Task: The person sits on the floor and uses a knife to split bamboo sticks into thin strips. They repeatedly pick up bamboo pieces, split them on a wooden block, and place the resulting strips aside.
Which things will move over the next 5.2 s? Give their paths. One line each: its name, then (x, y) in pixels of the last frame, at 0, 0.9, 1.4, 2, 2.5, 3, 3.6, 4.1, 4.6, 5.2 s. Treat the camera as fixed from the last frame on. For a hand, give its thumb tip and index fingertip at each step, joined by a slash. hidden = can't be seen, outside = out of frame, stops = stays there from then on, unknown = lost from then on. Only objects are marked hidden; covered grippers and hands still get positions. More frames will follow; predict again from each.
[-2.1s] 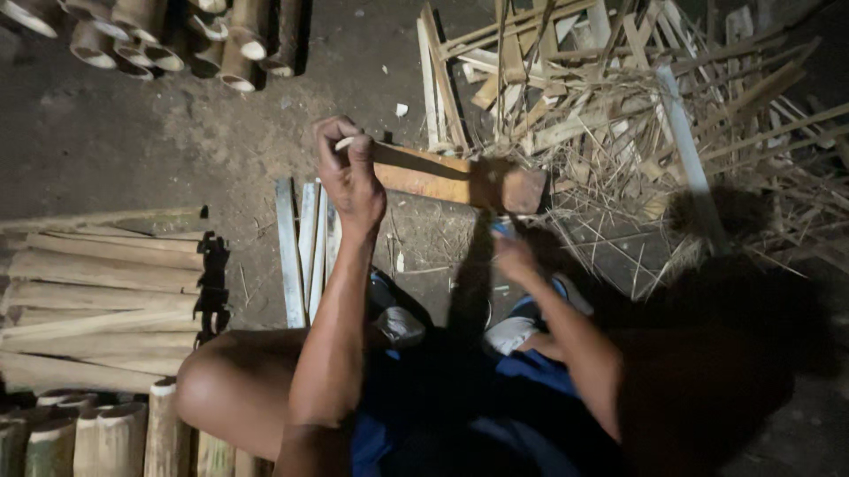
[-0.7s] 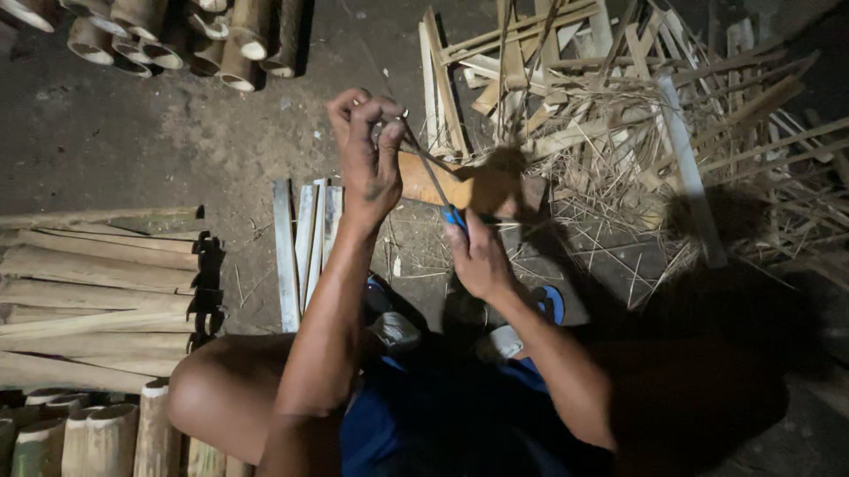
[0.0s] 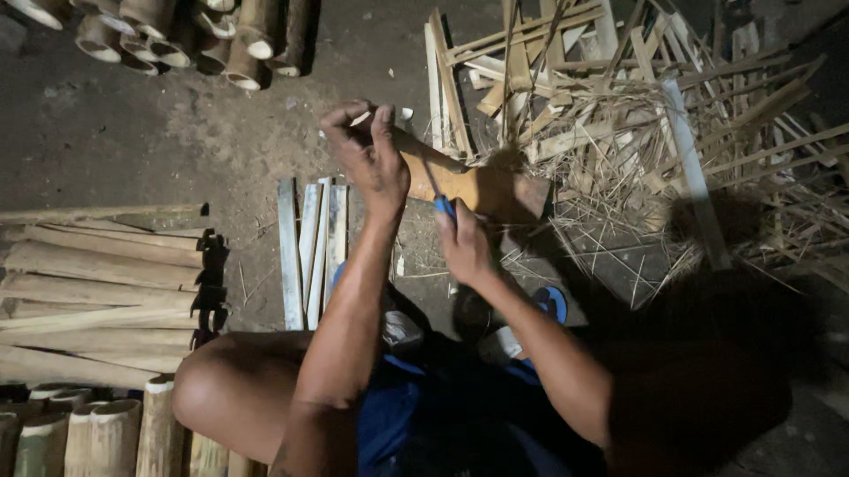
machete with blue handle: (426, 166) (477, 183) (479, 192) (485, 200) (458, 202) (470, 210) (470, 191) (453, 167) (473, 187) (487, 180)
flat bamboo slat: (411, 146) (378, 141) (373, 124) (398, 144) (405, 169) (399, 166) (413, 156) (417, 139) (413, 142) (381, 137)
left hand: (380, 110)/(359, 111) (360, 113)/(323, 111) (348, 122)/(337, 106) (403, 127)/(392, 109) (321, 131)/(352, 139) (311, 132)/(342, 136) (345, 107)/(370, 130) (395, 105)/(381, 87) (378, 100)/(362, 89) (397, 141)/(371, 144)
right hand: (443, 211)/(457, 197) (484, 227)/(492, 229) (494, 242)/(496, 263) (497, 244)/(492, 260) (462, 235)/(465, 230) (472, 237)/(476, 243) (485, 228)/(490, 231) (480, 222)/(480, 235) (489, 220)/(496, 223) (499, 223)/(501, 232)

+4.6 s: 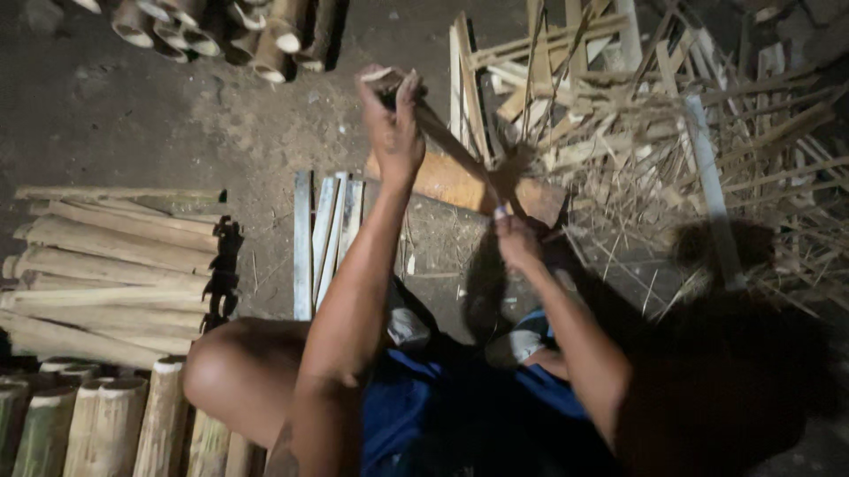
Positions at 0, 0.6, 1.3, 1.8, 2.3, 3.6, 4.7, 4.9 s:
machete with blue handle: (490, 179) (504, 174) (343, 201) (233, 251) (249, 257) (581, 103) (548, 109) (559, 107)
flat bamboo slat: (435, 129) (402, 121) (231, 194) (130, 236) (130, 224) stops
bamboo slat with dark patches: (302, 245) (302, 245) (302, 245) (302, 245) (302, 245) (530, 170) (543, 184) (551, 186)
left hand: (408, 81)/(393, 69) (421, 126)/(394, 127) (296, 239)/(281, 246) (166, 257)/(135, 289) (284, 289)/(276, 287) (509, 175)/(512, 109) (499, 197)/(531, 135) (510, 195)/(530, 131)
right hand: (503, 214)/(509, 217) (513, 217)/(513, 227) (388, 242)/(398, 256) (292, 284)/(313, 282) (307, 292)/(323, 290) (579, 230)/(598, 179) (559, 242)/(564, 202) (568, 232)/(584, 211)

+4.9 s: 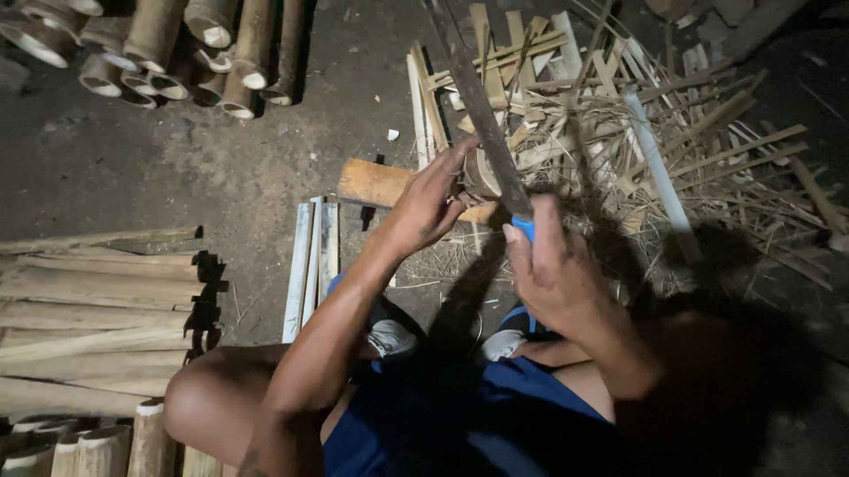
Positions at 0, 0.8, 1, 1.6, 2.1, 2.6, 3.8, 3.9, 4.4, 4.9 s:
machete with blue handle: (480, 113) (493, 104) (475, 136) (434, 157) (452, 200) (466, 177) (500, 80) (519, 100) (494, 181) (535, 148)
bamboo slat with dark patches: (478, 179) (492, 158) (453, 187) (441, 177) (438, 188) (438, 118) (440, 91) (441, 93) (447, 96) (393, 151)
left hand: (460, 200)/(467, 139) (484, 192)/(465, 124) (459, 175)/(458, 146) (413, 70)/(378, 76) (402, 107)/(392, 136) (427, 69)/(443, 61) (440, 45)/(411, 13) (442, 44)/(414, 13) (437, 37)/(419, 6) (335, 107)/(326, 91)
right hand: (505, 222)/(517, 201) (529, 196)/(542, 174) (509, 198)/(527, 148) (486, 224)/(477, 174) (498, 220)/(511, 210) (477, 229)/(465, 222) (504, 173)/(509, 162) (498, 189)/(505, 175) (493, 238)/(500, 223) (549, 216)/(554, 209)

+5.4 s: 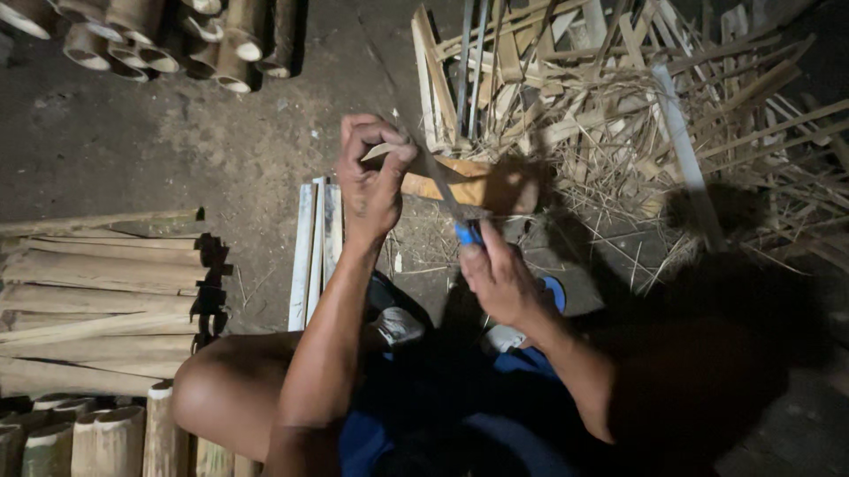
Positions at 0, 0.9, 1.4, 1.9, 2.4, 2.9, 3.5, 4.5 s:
machete with blue handle: (422, 148) (419, 159) (467, 173) (423, 158) (469, 181) (475, 189) (483, 189) (448, 192)
bamboo slat with dark patches: (414, 162) (400, 147) (381, 137) (403, 144) (397, 147) (408, 156) (410, 123) (401, 181)
left hand: (409, 147)/(398, 141) (360, 107)/(352, 102) (331, 109)/(311, 89) (380, 107)/(368, 112) (377, 115)/(366, 114) (373, 161)/(355, 98) (423, 141)/(427, 116) (321, 134)/(350, 145)
right hand: (466, 236)/(462, 234) (451, 222)/(459, 207) (481, 213)/(482, 232) (442, 209)/(445, 216) (479, 218)/(487, 216) (481, 224)/(486, 221) (499, 232)/(498, 249) (474, 238)/(476, 244)

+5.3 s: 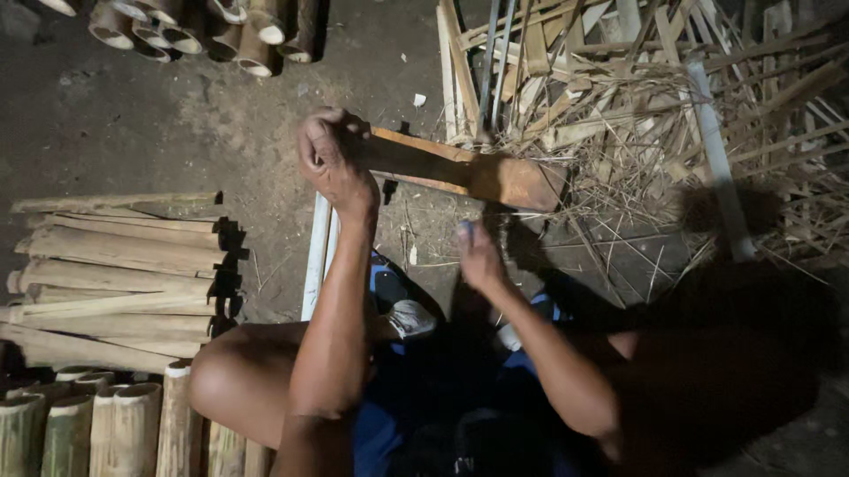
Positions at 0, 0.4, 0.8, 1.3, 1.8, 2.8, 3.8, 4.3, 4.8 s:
machete with blue handle: (462, 196) (452, 164) (487, 185) (496, 183) (481, 176) (304, 245) (233, 277) (255, 220) (468, 198)
bamboo slat with dark patches: (409, 162) (402, 139) (414, 144) (406, 137) (384, 141) (145, 241) (113, 326) stops
pale curved bamboo slat: (316, 252) (316, 252) (316, 252) (316, 252) (316, 252) (316, 252) (316, 252) (307, 235) (333, 105)
left hand: (314, 124)/(336, 113) (387, 107)/(352, 85) (390, 99)/(365, 98) (362, 90)/(343, 91) (346, 123)/(337, 109) (244, 257)/(210, 284) (287, 296)/(284, 297) (302, 265)/(277, 260) (399, 161)/(382, 144)
right hand: (466, 234)/(472, 234) (482, 229)/(487, 234) (496, 219)/(507, 228) (499, 221)/(502, 206) (483, 230)/(490, 224) (352, 273)/(369, 274) (285, 298)/(298, 283) (316, 267)/(329, 255) (489, 259)/(493, 265)

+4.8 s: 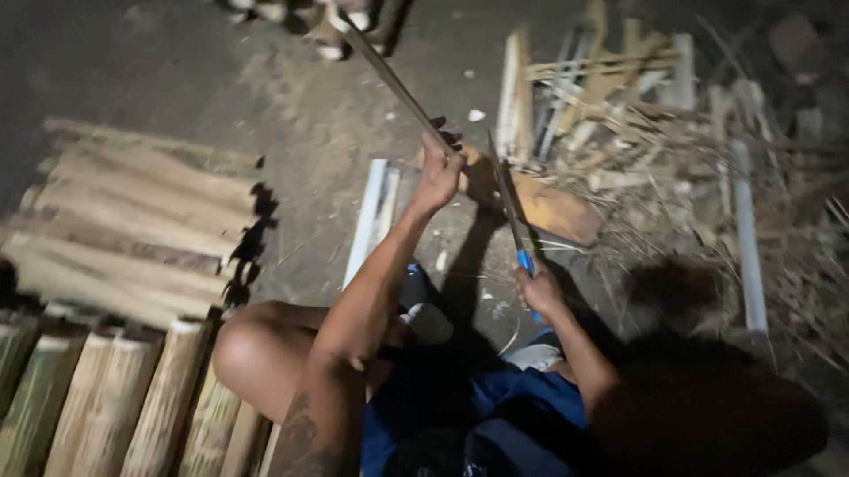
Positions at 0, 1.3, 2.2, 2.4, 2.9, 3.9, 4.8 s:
machete with blue handle: (508, 205) (607, 120) (603, 136) (597, 128) (581, 103) (529, 137) (518, 198)
pale curved bamboo slat: (398, 93) (553, 174) (560, 169) (557, 163) (563, 164) (543, 169) (518, 156)
left hand: (454, 157)/(440, 137) (576, 211)/(581, 149) (578, 200)/(578, 140) (563, 192)/(565, 135) (570, 190)/(582, 124) (529, 43)/(498, 40) (489, 119)/(506, 85)
right hand: (516, 267)/(518, 274) (599, 246)/(605, 210) (608, 234)/(630, 206) (600, 230)/(621, 201) (600, 230)/(620, 204) (591, 220)/(596, 204) (534, 245)/(543, 227)

